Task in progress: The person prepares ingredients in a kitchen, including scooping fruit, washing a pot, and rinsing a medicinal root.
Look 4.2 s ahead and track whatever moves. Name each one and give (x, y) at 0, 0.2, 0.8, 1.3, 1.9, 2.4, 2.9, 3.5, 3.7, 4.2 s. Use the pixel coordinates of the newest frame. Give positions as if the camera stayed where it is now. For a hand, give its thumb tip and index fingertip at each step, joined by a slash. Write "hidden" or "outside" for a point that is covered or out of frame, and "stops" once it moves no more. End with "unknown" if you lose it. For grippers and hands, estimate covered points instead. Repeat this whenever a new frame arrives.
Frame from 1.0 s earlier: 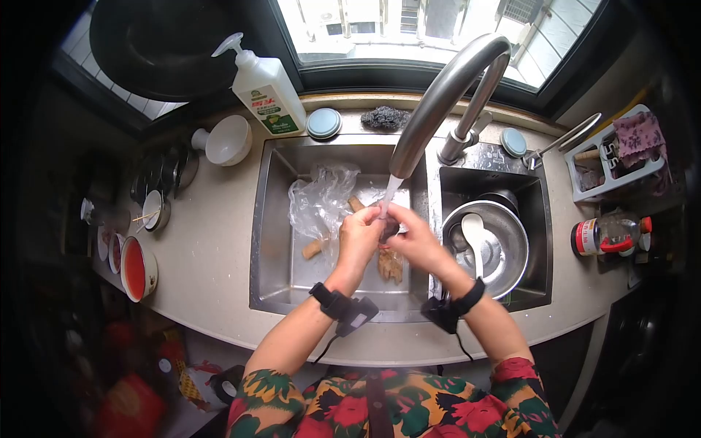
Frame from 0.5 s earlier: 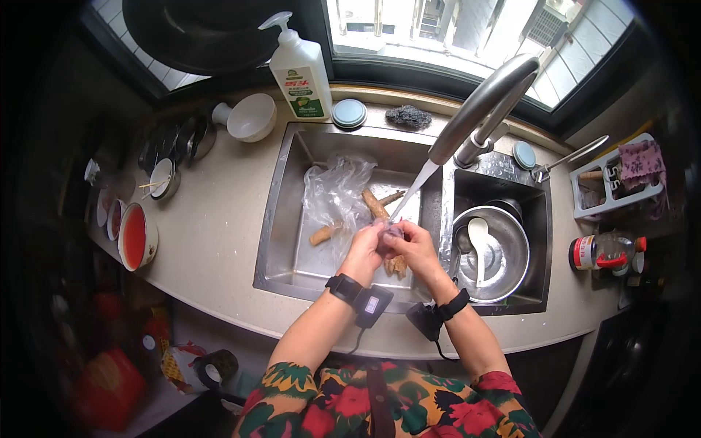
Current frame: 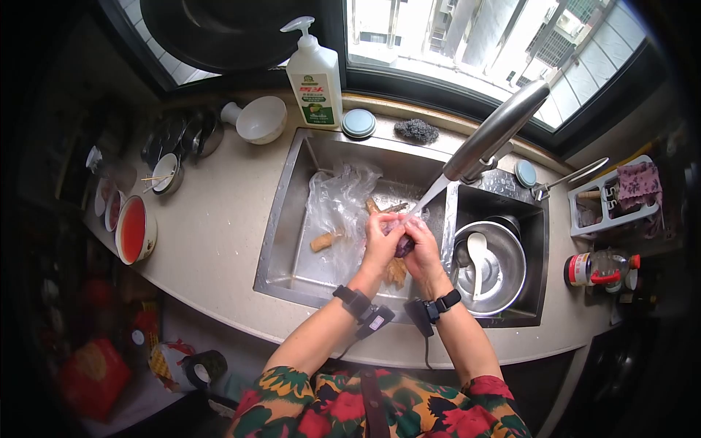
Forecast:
purple dishcloth: (402, 239) (398, 237) (388, 257) (378, 254) (378, 311) (425, 310) (426, 281) (230, 178) stops
left hand: (402, 228)/(395, 220) (411, 246)/(409, 234) (403, 273)/(394, 271) (384, 260)/(379, 252) (385, 310)/(399, 302) (437, 288)/(455, 283) (435, 277)/(442, 269) (268, 211)/(252, 196) (340, 235)/(339, 229) (346, 223)/(346, 220)
right hand: (409, 224)/(403, 213) (403, 233)/(398, 212) (393, 245)/(384, 241) (395, 247)/(388, 243) (404, 312)/(404, 305) (448, 319)/(457, 303) (429, 303)/(438, 281) (396, 283)/(397, 271) (407, 296)/(408, 285) (411, 304)/(414, 294)

